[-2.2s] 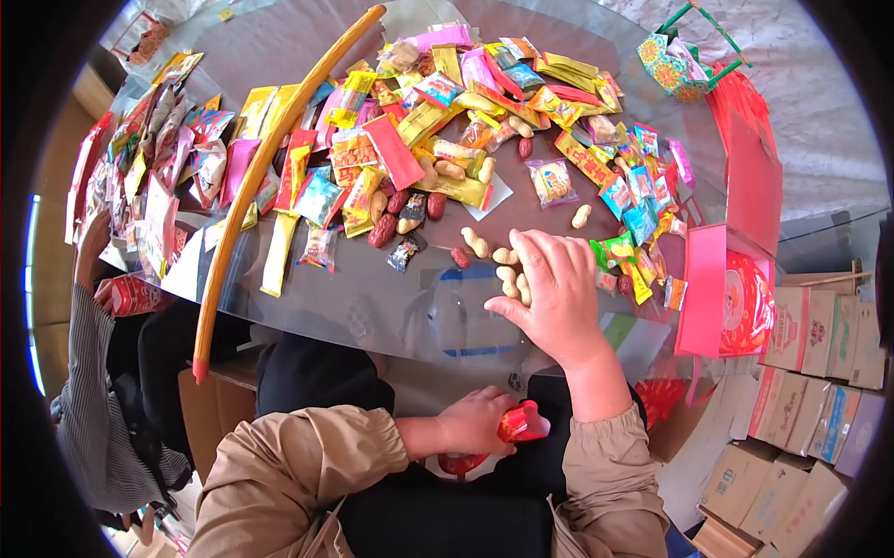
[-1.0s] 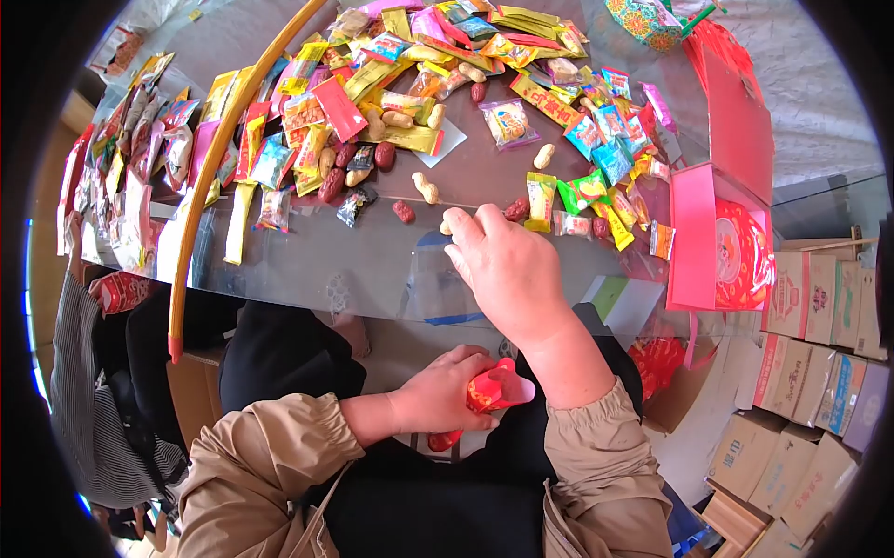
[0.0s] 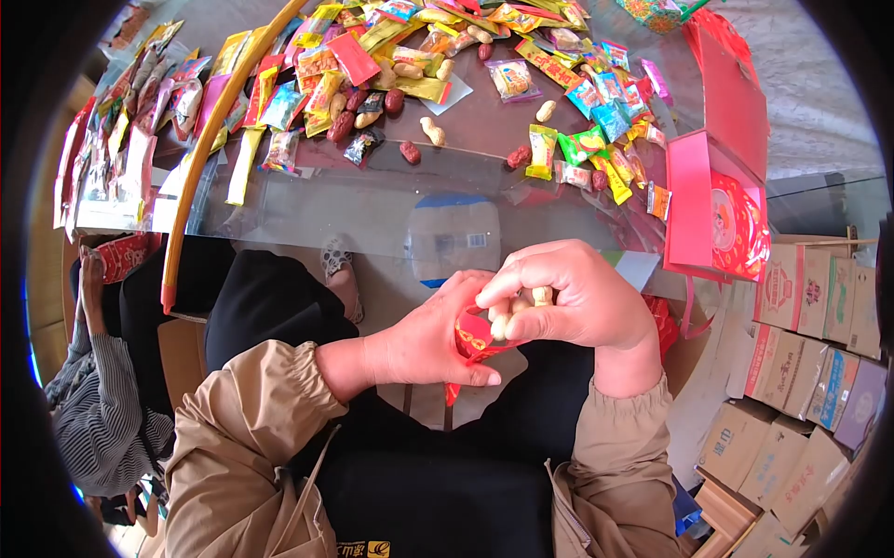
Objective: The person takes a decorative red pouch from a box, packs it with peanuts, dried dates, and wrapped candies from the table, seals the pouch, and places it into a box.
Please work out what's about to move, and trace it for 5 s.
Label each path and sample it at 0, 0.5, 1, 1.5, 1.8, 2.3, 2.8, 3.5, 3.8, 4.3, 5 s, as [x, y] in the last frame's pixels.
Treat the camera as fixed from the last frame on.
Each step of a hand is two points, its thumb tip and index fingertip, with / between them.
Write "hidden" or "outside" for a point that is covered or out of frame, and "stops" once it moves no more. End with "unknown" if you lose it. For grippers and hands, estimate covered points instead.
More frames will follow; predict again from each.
red decorative pouch: [475, 335] [487, 328] [490, 328] [488, 354] [481, 387] [453, 314] [452, 312] [453, 312] [461, 310] [486, 319] [464, 296]
dried red date: [409, 152] [409, 152] [409, 152] [409, 152] [425, 164] [464, 195] [462, 285] hidden hidden hidden hidden
clear snack packet with purple edges: [513, 80] [513, 80] [513, 80] [513, 80] [513, 80] [513, 80] [513, 80] [513, 80] [513, 80] [513, 80] [482, 119]
yellow wrapped candy: [541, 151] [541, 151] [541, 151] [541, 151] [541, 151] [541, 151] [541, 151] [541, 151] [525, 151] [520, 137] hidden
left hand: [496, 384]/[510, 290] [496, 385]/[507, 287] [493, 387]/[507, 291] [477, 409]/[513, 324] [451, 434]/[515, 359] [455, 391]/[492, 280] [458, 392]/[495, 274] [455, 395]/[491, 265] [460, 386]/[495, 268] [474, 383]/[523, 287] [454, 360]/[498, 276]
right hand: [501, 344]/[494, 306] [524, 316]/[497, 284] [538, 194]/[536, 165] [442, 198]/[436, 167] [411, 181]/[400, 140] [466, 196]/[453, 183] [469, 297]/[467, 273] [575, 154]/[571, 145] [545, 172]/[546, 159] [518, 138]/[525, 105] [485, 104]/[503, 81]

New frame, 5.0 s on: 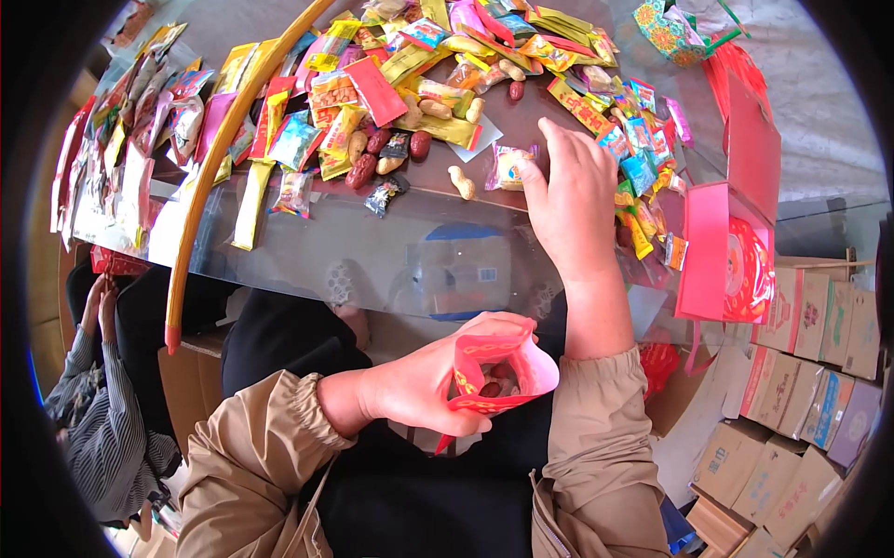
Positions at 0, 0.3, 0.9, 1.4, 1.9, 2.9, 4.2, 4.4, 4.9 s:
red decorative pouch: [497, 371] [487, 364] [503, 368] [506, 374] [518, 382] [554, 302] [510, 317] [507, 315] [495, 321]
clear snack packet with purple edges: [511, 167] [503, 178] [508, 190] [538, 314] [556, 352] [574, 285] hidden hidden hidden
left hand: [489, 436]/[529, 349] [478, 432]/[522, 338] [503, 434]/[536, 343] [508, 430]/[540, 363] [521, 446]/[550, 369] [465, 312]/[523, 286] [483, 312]/[488, 290] [476, 308]/[477, 284] [472, 315]/[470, 300]
right hand: [521, 159]/[542, 134] [510, 176]/[521, 141] [501, 199]/[521, 150] [563, 346]/[560, 254] [579, 377]/[584, 355] [627, 273]/[617, 255] [547, 371]/[531, 325] [541, 367]/[528, 322] [533, 376]/[516, 328]

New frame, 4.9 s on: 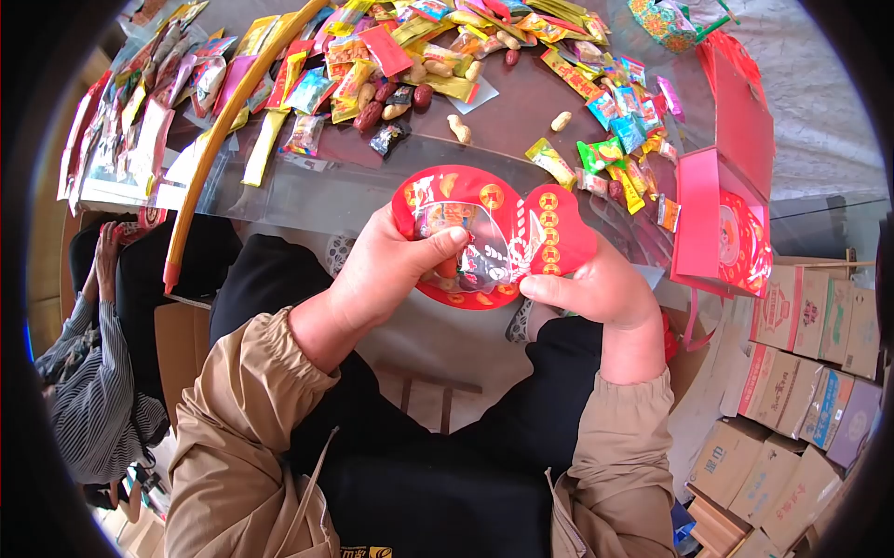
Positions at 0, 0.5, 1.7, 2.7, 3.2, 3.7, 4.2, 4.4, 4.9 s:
red decorative pouch: [486, 237] [485, 239] [485, 249] [486, 236] [470, 213] [464, 191] [466, 196] [464, 196] [453, 198]
green wrapped candy: [599, 155] [599, 155] [599, 155] [599, 155] [581, 116] [586, 131] [501, 176] [469, 196] [451, 209]
peanut in shell: [560, 121] [560, 121] [560, 121] [560, 121] [581, 125] [560, 119] stops
left hand: [464, 231]/[463, 221] [449, 229]/[454, 221] [450, 239]/[459, 227] [444, 229]/[452, 208] [425, 210]/[435, 197] [423, 189]/[433, 174] [431, 192]/[439, 187] [428, 200]/[437, 191] [425, 185]/[433, 182]
right hand: [524, 291]/[507, 245] [557, 296]/[543, 264] [600, 197]/[615, 159] [620, 131]/[637, 115] [574, 125]/[589, 104] [575, 154]/[583, 122] [560, 176]/[559, 170] [547, 181]/[537, 186] [516, 187]/[499, 182]

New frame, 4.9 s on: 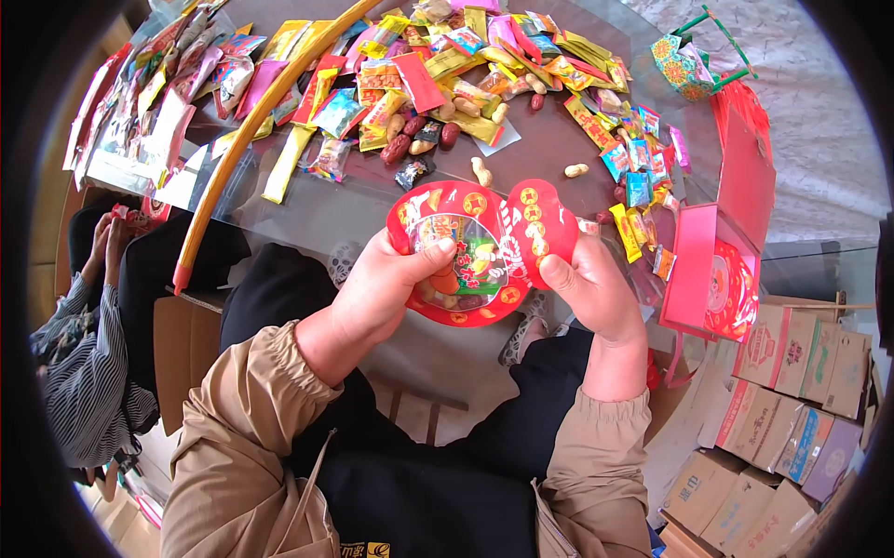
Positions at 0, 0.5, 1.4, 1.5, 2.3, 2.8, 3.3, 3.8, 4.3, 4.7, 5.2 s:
red decorative pouch: [478, 251] [474, 249] [492, 274] [499, 283] [515, 364] [545, 348] [652, 331] [613, 272] [605, 227] [572, 161] [547, 183]
green wrapped candy: [479, 268] [464, 274] [474, 305] [479, 312] hidden hidden [674, 329] [627, 243] [619, 197] [610, 161] [586, 200]
blue wrapped candy: [638, 190] [638, 190] [638, 190] [638, 190] [638, 190] [638, 190] [638, 190] [622, 182] [602, 174] [630, 176] [676, 181]
left hand: [451, 233]/[457, 230] [450, 241]/[450, 240] [460, 265]/[468, 243] [464, 275]/[475, 248] [490, 355]/[511, 328] [518, 327]/[534, 305] [635, 301]/[646, 281] [590, 237]/[601, 229] [573, 199]/[590, 183] [540, 135]/[543, 123] [517, 165]/[522, 151]
right hand: [539, 256]/[520, 241] [529, 246]/[520, 228] [615, 193]/[585, 200] [566, 206]/[553, 223] [450, 233]/[458, 191] [447, 229]/[462, 183] [495, 196]/[515, 159] [616, 157]/[640, 140] [596, 162]/[623, 144] [603, 172]/[626, 150] [696, 177]/[702, 171]

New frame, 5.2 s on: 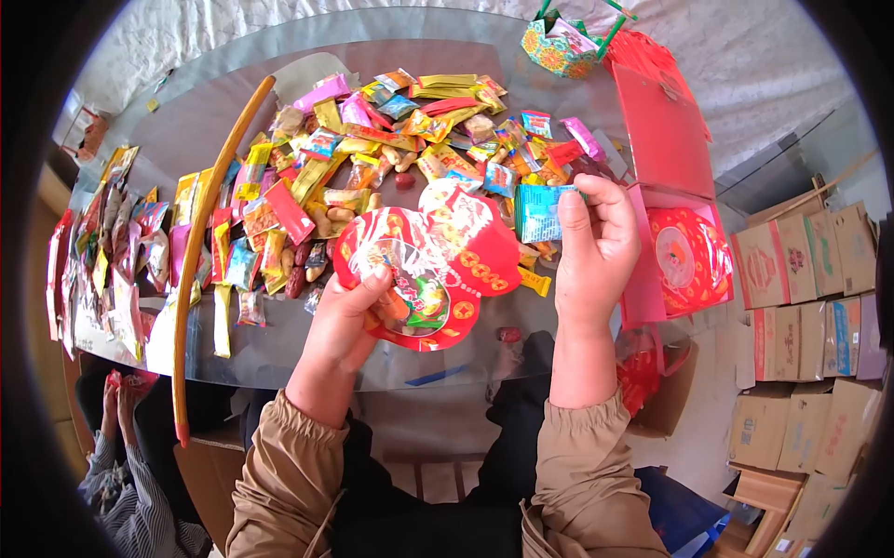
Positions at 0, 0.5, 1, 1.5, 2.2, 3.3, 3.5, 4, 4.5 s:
red decorative pouch: [423, 268] [422, 263] [415, 277] [395, 256] [388, 229] [420, 226] stops
green wrapped candy: [426, 300] [426, 296] [423, 304] [401, 286] [396, 253] [424, 259] [421, 263] [418, 265] [420, 271]
light blue and white candy packet: [462, 179] [462, 179] [462, 179] [462, 179] hidden [427, 229] [427, 231] [430, 229] [436, 238]
small yellow candy: hidden hidden [501, 204] [525, 201] hidden hidden hidden hidden hidden
left hand: [384, 268]/[391, 245] [390, 261]/[394, 258] [395, 273]/[395, 258] [369, 260]/[369, 254] [360, 237]/[360, 231] [401, 230]/[401, 218] stops
right hand: [565, 195]/[574, 182] [524, 221]/[490, 230] [475, 248]/[455, 245] [571, 185]/[556, 181] [462, 222]/[462, 193] [486, 187]/[469, 211] [478, 196]/[461, 209] [490, 193]/[461, 181] [483, 200]/[464, 194]

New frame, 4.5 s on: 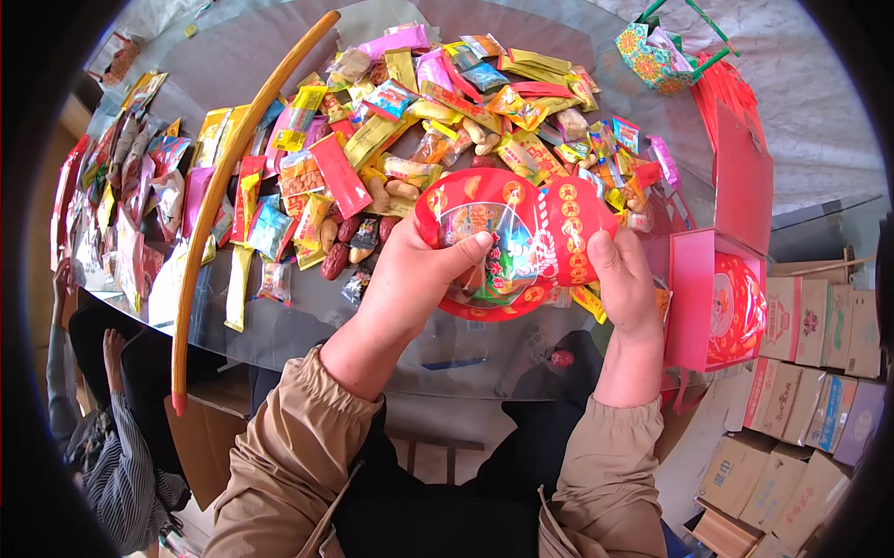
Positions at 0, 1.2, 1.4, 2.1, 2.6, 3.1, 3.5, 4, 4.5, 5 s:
red decorative pouch: [508, 241] [507, 245] [505, 246] [505, 250] [505, 253] [504, 256] [522, 282] [567, 334] [684, 463] [667, 422]
green wrapped candy: [497, 286] [500, 288] [501, 288] [502, 290] [502, 296] [501, 299] [515, 322] [565, 370] [665, 491] [658, 430]
light blue and white candy packet: [514, 244] [506, 236] [505, 233] [499, 233] [499, 236] [501, 239] [517, 262] [568, 306] [687, 433] hidden
left hand: [488, 232]/[485, 224] [495, 254]/[489, 225] [496, 253]/[488, 224] [495, 250]/[484, 226] [499, 254]/[487, 228] [498, 256]/[489, 233] [514, 279]/[502, 254] [563, 332]/[554, 306] [530, 333]/[526, 313] [536, 334]/[549, 300]
right hand: [594, 228]/[561, 206] [564, 254]/[551, 228] [561, 253]/[545, 231] [573, 262]/[558, 240] [577, 259]/[551, 234] [555, 261]/[547, 236] [563, 296]/[563, 272] [609, 328]/[607, 289] [716, 460]/[722, 444] [674, 437]/[676, 434]

